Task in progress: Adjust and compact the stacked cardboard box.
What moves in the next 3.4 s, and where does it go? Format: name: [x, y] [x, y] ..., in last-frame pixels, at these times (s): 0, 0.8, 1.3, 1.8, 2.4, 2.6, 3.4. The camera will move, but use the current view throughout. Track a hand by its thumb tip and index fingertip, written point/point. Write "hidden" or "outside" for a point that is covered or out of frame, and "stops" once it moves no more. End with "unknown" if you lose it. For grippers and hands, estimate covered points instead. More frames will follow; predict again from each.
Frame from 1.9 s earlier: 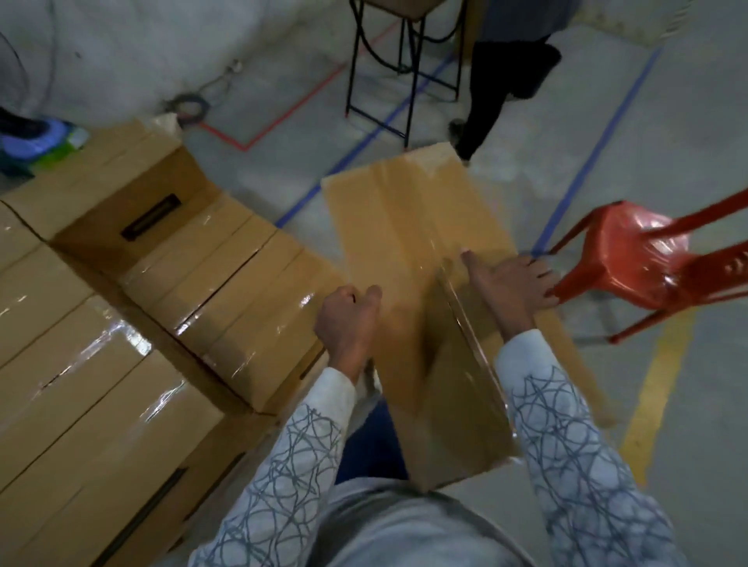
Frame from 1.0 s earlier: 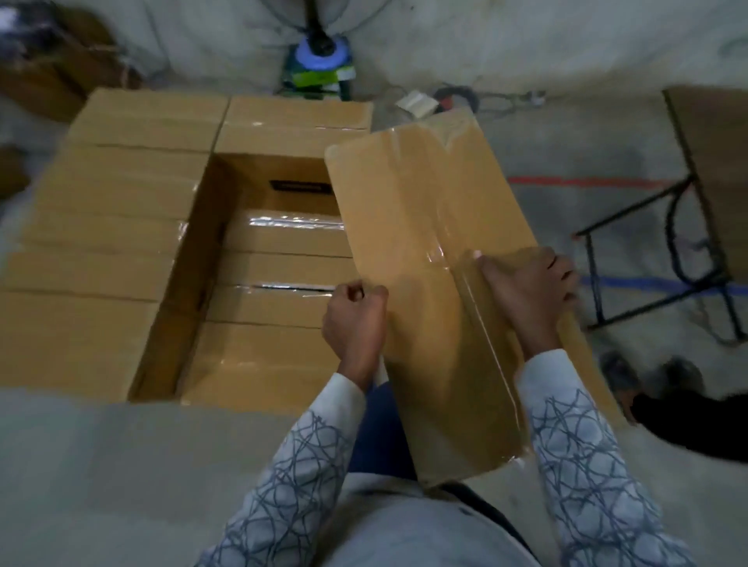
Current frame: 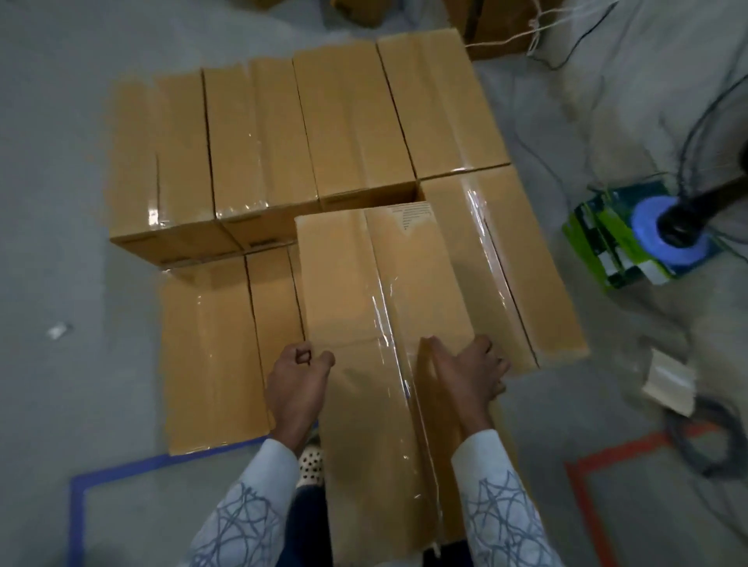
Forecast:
taped cardboard box with torn corner patch: [392, 368] [392, 300] [396, 291] [394, 286] stops
left hand: [330, 351]/[315, 343] [361, 313]/[339, 305] [370, 300]/[346, 293] [367, 298]/[340, 288] [361, 313]/[341, 300] [378, 356]/[363, 349] [367, 332]/[338, 319]
right hand: [429, 335]/[479, 336] [416, 305]/[447, 287] [417, 289]/[446, 272] [411, 291]/[433, 272] [402, 313]/[415, 288] [395, 381]/[398, 329] [415, 350]/[439, 326]

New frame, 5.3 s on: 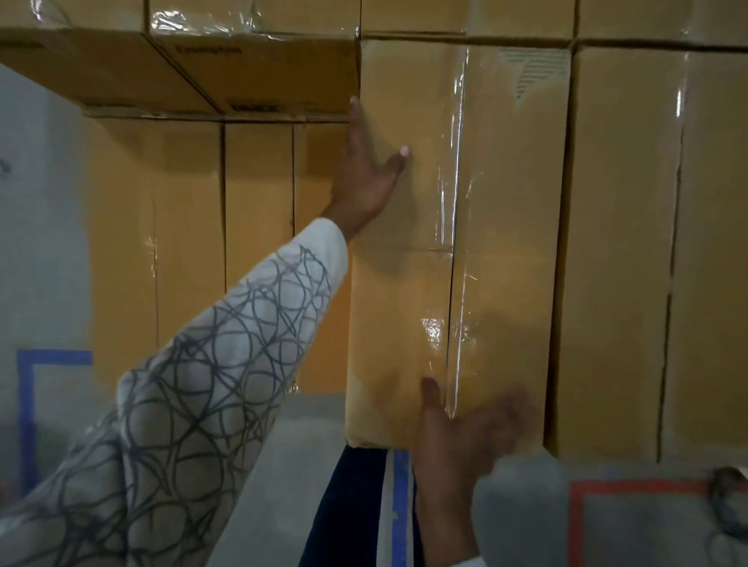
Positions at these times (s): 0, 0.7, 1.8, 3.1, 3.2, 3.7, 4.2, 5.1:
taped cardboard box with torn corner patch: [453, 246] [455, 261] [442, 260] [450, 273] [450, 270] [452, 285] stops
taped cardboard ceiling fan box: [666, 251] [666, 251] [666, 251] [666, 251] [666, 251] [666, 251] [666, 251] [650, 273]
left hand: [413, 151]/[355, 102] [371, 111]/[361, 76] [342, 421]/[345, 394] [505, 449]/[505, 445] [503, 446]/[502, 440] [535, 470]/[542, 475] [686, 502]/[695, 489] [740, 459]/[730, 415]
right hand: [423, 370]/[515, 373] [372, 104]/[357, 63] [371, 439]/[372, 388] [543, 447]/[534, 451] [542, 444]/[533, 449] [552, 442]/[545, 474] [712, 488]/[685, 489] [704, 432]/[680, 425]

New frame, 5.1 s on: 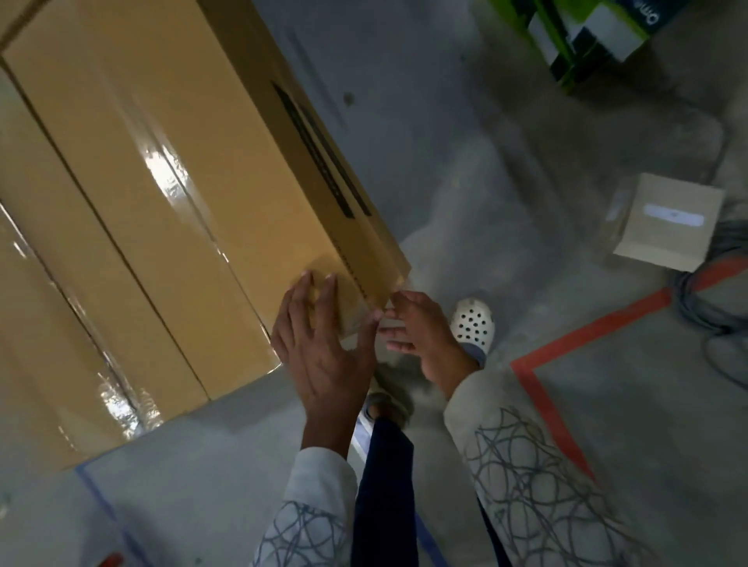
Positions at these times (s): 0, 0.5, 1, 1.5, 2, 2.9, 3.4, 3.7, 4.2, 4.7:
taped cardboard box with torn corner patch: [64, 298] [64, 298] [64, 298] [64, 298] [64, 298] [119, 269] [182, 255] [193, 251] [199, 240] [183, 247]
taped cardboard ceiling fan box: [199, 193] [205, 201] [209, 198] [204, 199] [205, 198] [280, 153] stops
left hand: [375, 312]/[326, 280] [373, 312]/[335, 273] [376, 304]/[335, 273] [374, 311]/[331, 281] [376, 317]/[333, 282] [64, 383]/[58, 376] [14, 333]/[13, 321] [13, 337]/[2, 324] [36, 339]/[6, 333] [221, 415]/[231, 400]
right hand: [394, 293]/[389, 294] [390, 297]/[385, 290] [402, 314]/[396, 294] [390, 261]/[387, 270] [397, 256]/[388, 280] [76, 330]/[97, 294] [72, 278]/[98, 229] [63, 276]/[93, 226] [64, 311]/[66, 261] [277, 340]/[317, 304]

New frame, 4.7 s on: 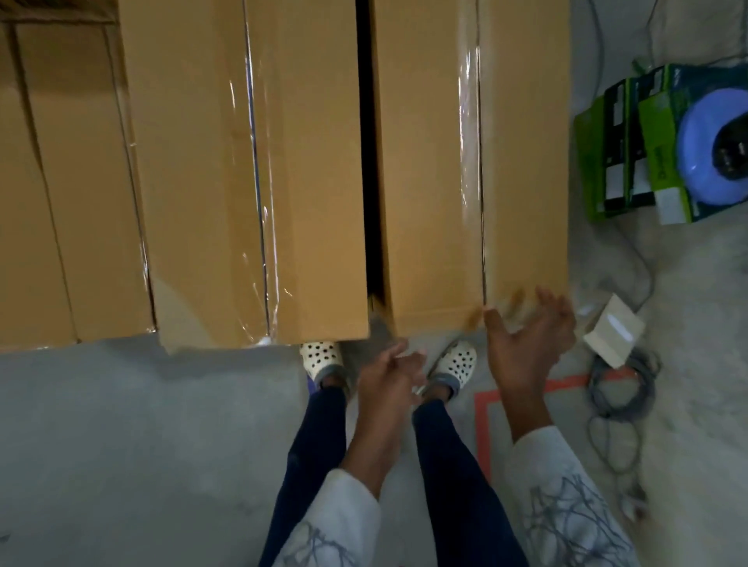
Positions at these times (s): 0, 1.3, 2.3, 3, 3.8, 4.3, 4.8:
taped cardboard box with torn corner patch: [251, 146] [251, 146] [251, 146] [251, 146] [159, 50] [164, 43] [176, 51]
taped cardboard ceiling fan box: [477, 140] [477, 140] [469, 204] [469, 240] [467, 293] stops
left hand: [420, 354]/[412, 343] [441, 369]/[421, 350] [383, 313]/[372, 303] [384, 313]/[376, 307] [230, 334]/[206, 330] [236, 316]/[214, 306] [252, 327]/[224, 320]
right hand: [490, 307]/[538, 292] [458, 360]/[457, 330] [466, 311]/[503, 298] [472, 307]/[502, 294] [355, 346]/[362, 331] [343, 336]/[374, 315] [339, 347]/[351, 334]

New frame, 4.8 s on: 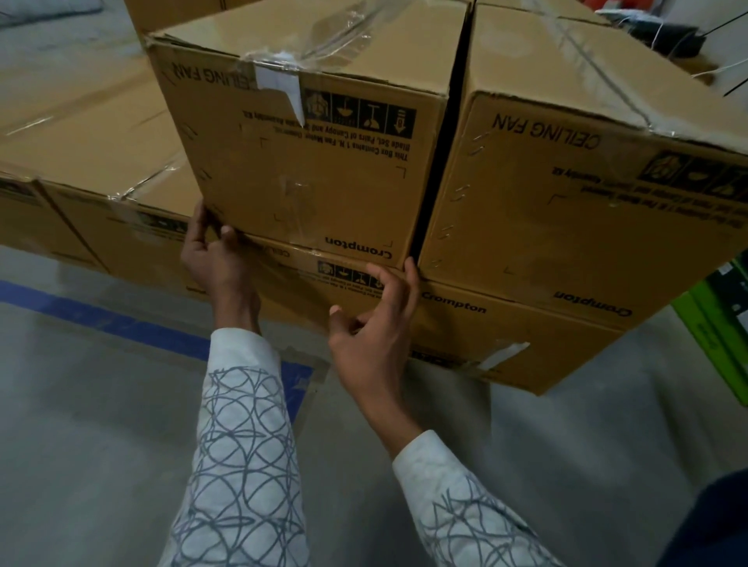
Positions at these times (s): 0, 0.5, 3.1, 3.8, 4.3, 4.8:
taped cardboard box with torn corner patch: [316, 111] [315, 113] hidden hidden [344, 103] [344, 103]
taped cardboard ceiling fan box: [579, 158] [579, 158] hidden hidden [571, 94] [571, 94]

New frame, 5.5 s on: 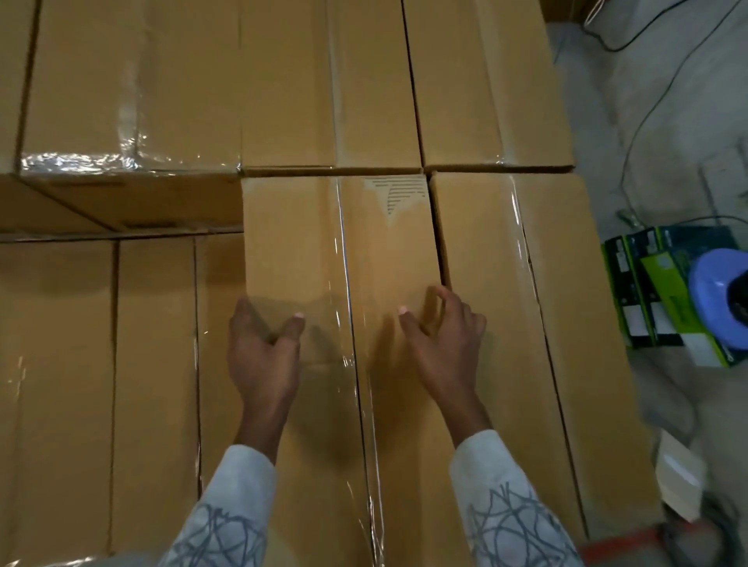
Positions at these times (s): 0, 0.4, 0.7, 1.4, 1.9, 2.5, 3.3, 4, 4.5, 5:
taped cardboard box with torn corner patch: [351, 357] [353, 352] [351, 352] [358, 373] [358, 373] [358, 373] hidden hidden hidden hidden
left hand: [297, 312]/[244, 294] [299, 318]/[242, 297] [296, 325]/[237, 310] outside outside unknown
right hand: [405, 307]/[438, 283] [413, 310]/[453, 280] [397, 321]/[444, 283] outside outside unknown

